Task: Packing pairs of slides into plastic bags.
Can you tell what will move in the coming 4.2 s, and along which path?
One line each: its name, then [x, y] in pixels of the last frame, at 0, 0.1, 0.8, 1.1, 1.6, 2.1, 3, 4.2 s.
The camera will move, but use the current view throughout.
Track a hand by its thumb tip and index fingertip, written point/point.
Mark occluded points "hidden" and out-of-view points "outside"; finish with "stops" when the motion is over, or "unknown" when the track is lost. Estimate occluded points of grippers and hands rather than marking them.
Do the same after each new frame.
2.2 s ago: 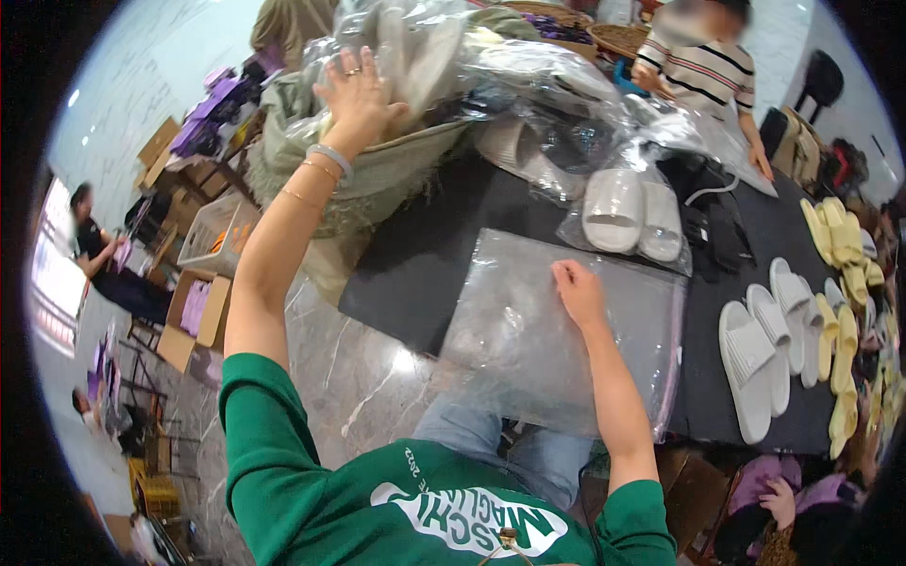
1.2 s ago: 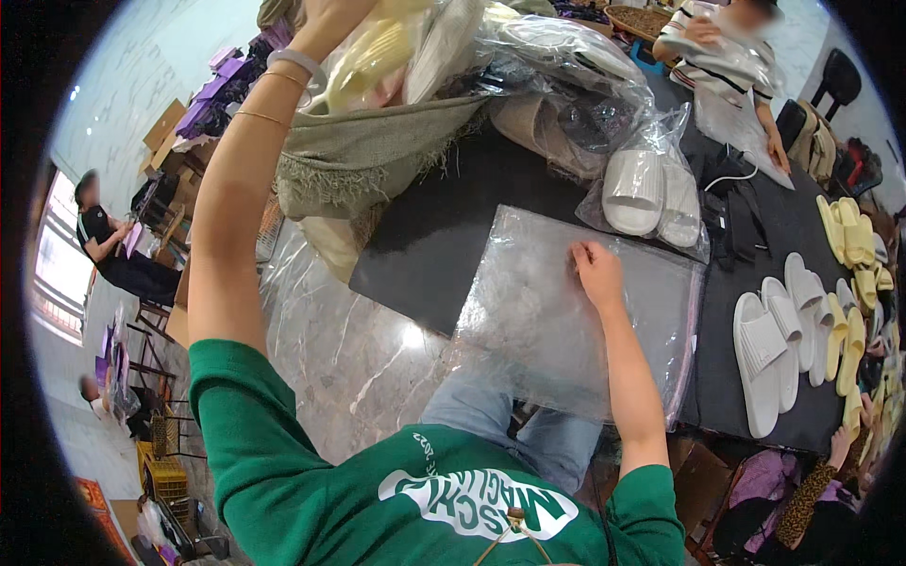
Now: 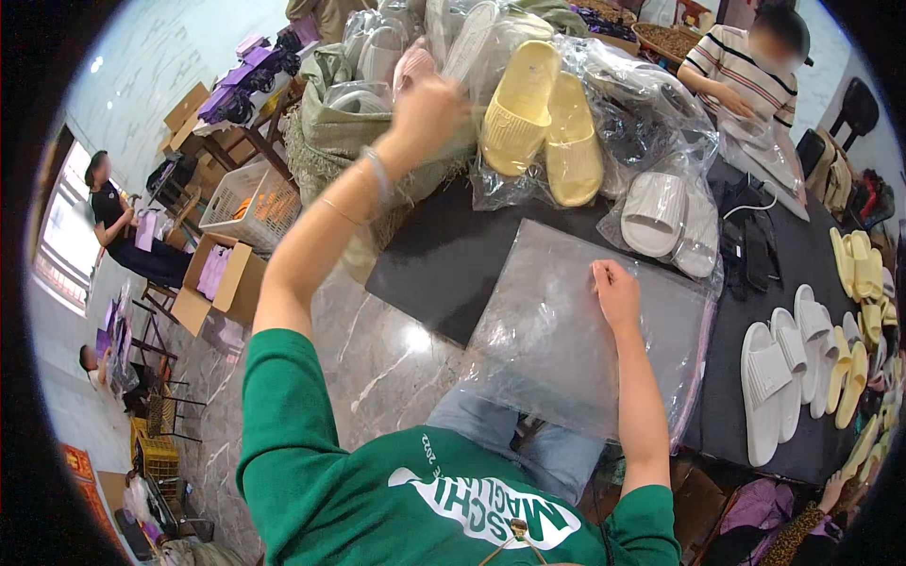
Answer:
pair of white ribbed slides: [357, 99] [357, 103] [362, 130] [359, 48] [416, 25] [301, 12] [610, 269] [601, 345]
clear plastic bag: [357, 96] [358, 100] [363, 126] [362, 41] [424, 30] [321, 13] [609, 276] [591, 348]
left hand: [464, 111]/[452, 109] [413, 103]/[404, 90] [341, 144]/[323, 134] [331, 50]/[319, 52] [348, 32]/[343, 10] [237, 23]/[233, 23] [496, 244]/[511, 236] [484, 324]/[487, 322]
right hand: [598, 264]/[594, 269] [597, 264]/[593, 268] [596, 265]/[593, 268] [595, 265]/[593, 268] [597, 266]/[596, 270] [590, 266]/[589, 269] [673, 276]/[639, 263] [697, 374]/[709, 357]

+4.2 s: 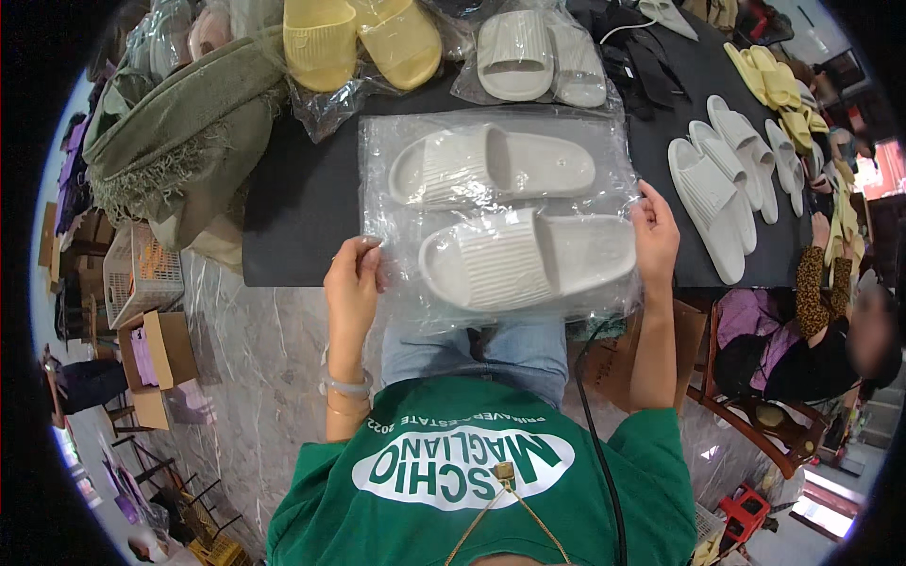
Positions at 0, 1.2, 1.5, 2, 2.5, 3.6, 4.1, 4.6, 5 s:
pair of white ribbed slides: [510, 215] [504, 198] [514, 200] [718, 208] [479, 242] [561, 209] stops
clear plastic bag: [498, 224] [497, 211] [493, 210] [492, 212] [524, 171] [470, 212] [459, 213] [466, 219] [468, 218]
left hand: [372, 252]/[374, 248] [365, 280]/[358, 242] [419, 230]/[390, 192] [427, 231]/[393, 194] [407, 236]/[386, 194] [374, 170]/[346, 146] [370, 310]/[366, 311] [363, 306]/[370, 301] [394, 295]/[391, 285]
right hand: [631, 209]/[637, 187] [519, 202]/[507, 179] [532, 205]/[520, 186] [730, 219]/[736, 203] [499, 247]/[496, 231] [577, 201]/[580, 178] [580, 195]/[587, 171] [582, 201]/[585, 177] [579, 202]/[581, 178]

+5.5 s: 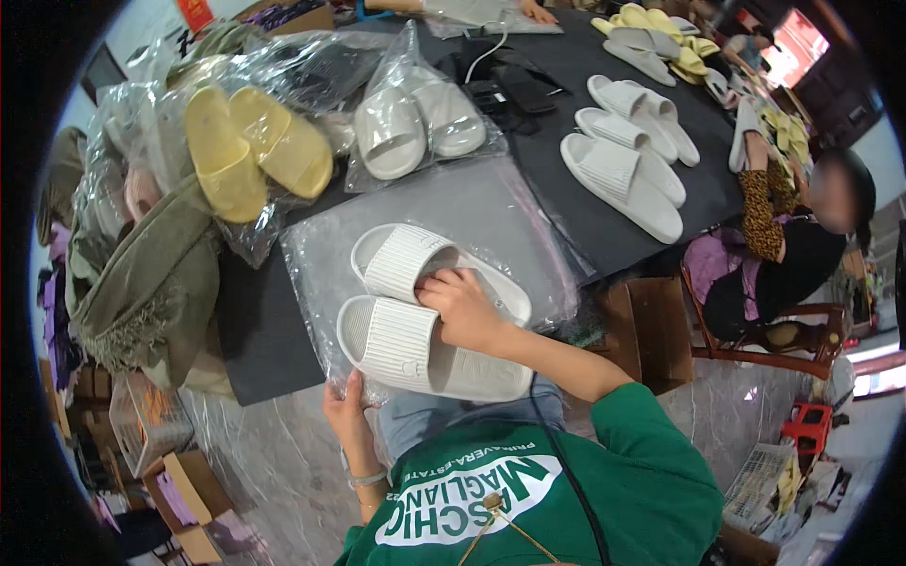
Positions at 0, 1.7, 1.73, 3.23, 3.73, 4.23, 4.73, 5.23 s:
pair of yellow slides: [255, 149] [255, 149] [255, 149] [232, 153] [360, 236] [413, 300] stops
pair of white ribbed slides: [432, 314] [623, 170] [620, 171] [618, 183] stops
clear plastic bag: [258, 158] [258, 158] [258, 158] [216, 141] [364, 203] [424, 274] [426, 280] [427, 292]
left hand: [354, 373]/[352, 367] [413, 307]/[387, 283] [412, 307]/[386, 283] [192, 187]/[191, 184] [219, 233]/[233, 222] [325, 233]/[323, 234] [404, 367]/[370, 339] [356, 404]/[351, 399]
right hand: [437, 317]/[420, 300] [624, 154]/[628, 144] [624, 154]/[627, 142] [471, 218]/[462, 212] [471, 221]/[463, 211] [472, 221]/[461, 209] [498, 191]/[485, 187] [543, 233]/[537, 203]

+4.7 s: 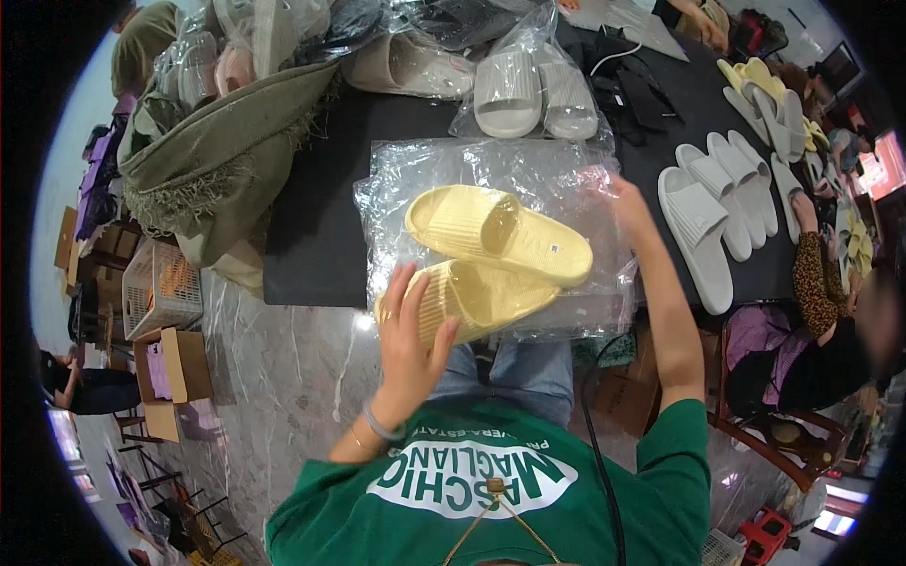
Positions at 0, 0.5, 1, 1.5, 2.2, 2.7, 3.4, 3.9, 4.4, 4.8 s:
pair of yellow slides: [484, 262] [476, 260] [476, 260] [455, 257] [454, 254] [488, 230] [677, 222] [542, 196] [603, 264] [674, 247]
clear plastic bag: [498, 243] [494, 255] [480, 250] [468, 247] [466, 242] [482, 234] [479, 234] stops
left hand: [451, 319]/[430, 279] [383, 339]/[380, 332] [374, 332]/[368, 332] [391, 340]/[399, 350] [392, 339]/[397, 348] [392, 311]/[361, 287] [453, 282]/[415, 233] [457, 285]/[443, 241] [472, 316]/[440, 236] unknown
right hand: [594, 184]/[582, 177] [624, 240]/[626, 210] [598, 244]/[594, 228] [513, 260]/[497, 236] [461, 256]/[450, 230] [493, 227]/[488, 209] [675, 216]/[684, 208] [496, 215]/[499, 209] [562, 265]/[541, 274] [608, 218]/[584, 223]

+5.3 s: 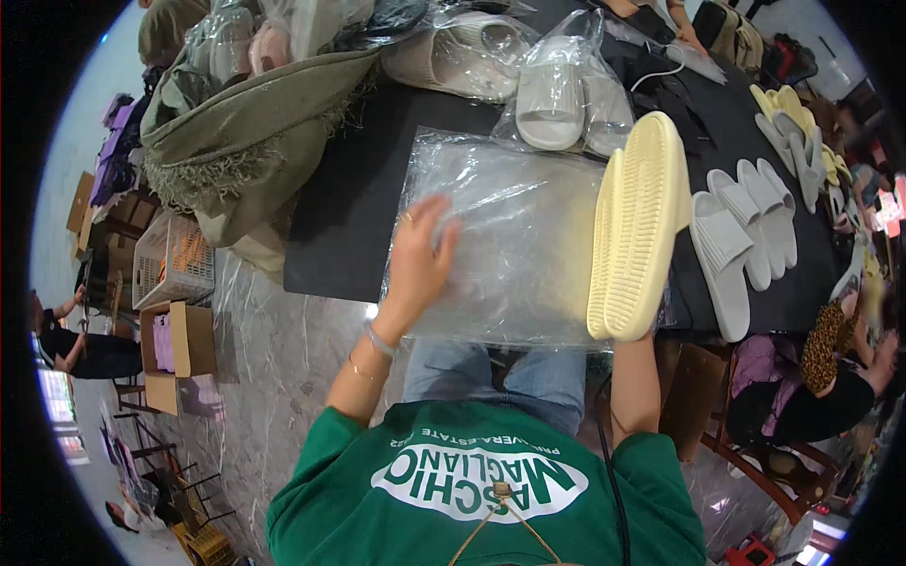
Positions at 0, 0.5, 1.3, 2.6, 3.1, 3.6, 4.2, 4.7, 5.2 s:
pair of yellow slides: [637, 231] [634, 229] [655, 226] [638, 232] [502, 237] [577, 253] [676, 268] [731, 238] [732, 247]
left hand: [458, 231]/[444, 203] [439, 135]/[438, 154] [431, 133]/[423, 145] [435, 239]/[419, 201] [428, 267]/[419, 232] [419, 261]/[415, 227] [418, 261]/[413, 227] [429, 262]/[420, 228] [405, 154]/[380, 108]
right hand: [586, 227]/[561, 223] [605, 223]/[579, 211] [649, 221]/[628, 201] [633, 213]/[618, 199] [529, 233]/[536, 236] [573, 243]/[591, 254] [693, 253]/[693, 251] [740, 241]/[749, 237] [622, 225]/[615, 214]

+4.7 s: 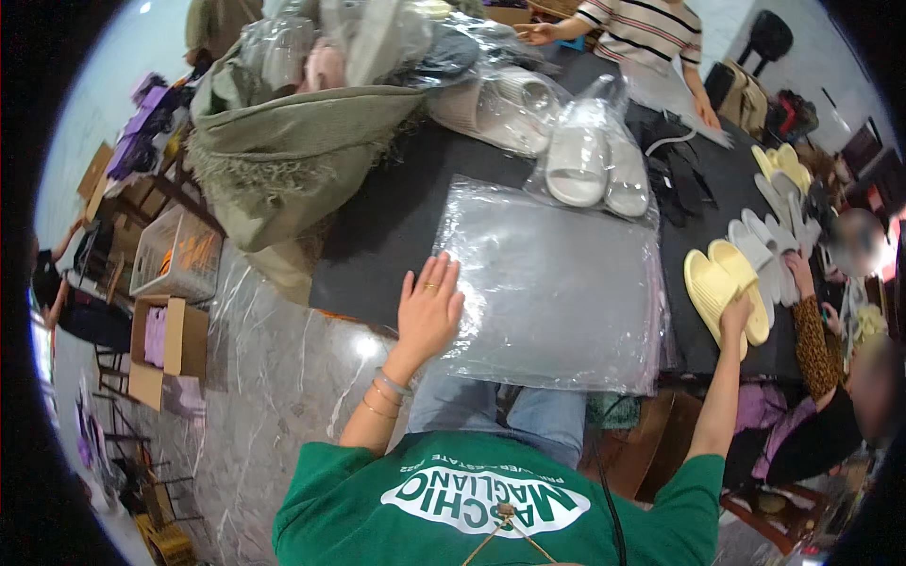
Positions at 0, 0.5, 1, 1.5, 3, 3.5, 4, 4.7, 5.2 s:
pair of off-white slides: [379, 40] [379, 40] [376, 26] [373, 3] [489, 194] stops
clear plastic bag: [377, 33] [377, 33] outside outside hidden [620, 291] [551, 308] [544, 293] hidden
left hand: [457, 296]/[451, 264] [452, 193]/[439, 148] [415, 43]/[407, 15] [363, 8]/outside unknown
right hand: [733, 295]/[741, 291] [631, 277]/[625, 266] [616, 280]/[609, 272] [613, 279]/[608, 273] [615, 281]/[611, 273] [752, 328]/[712, 286] [653, 339]/[675, 304] [672, 291]/[695, 260] unknown

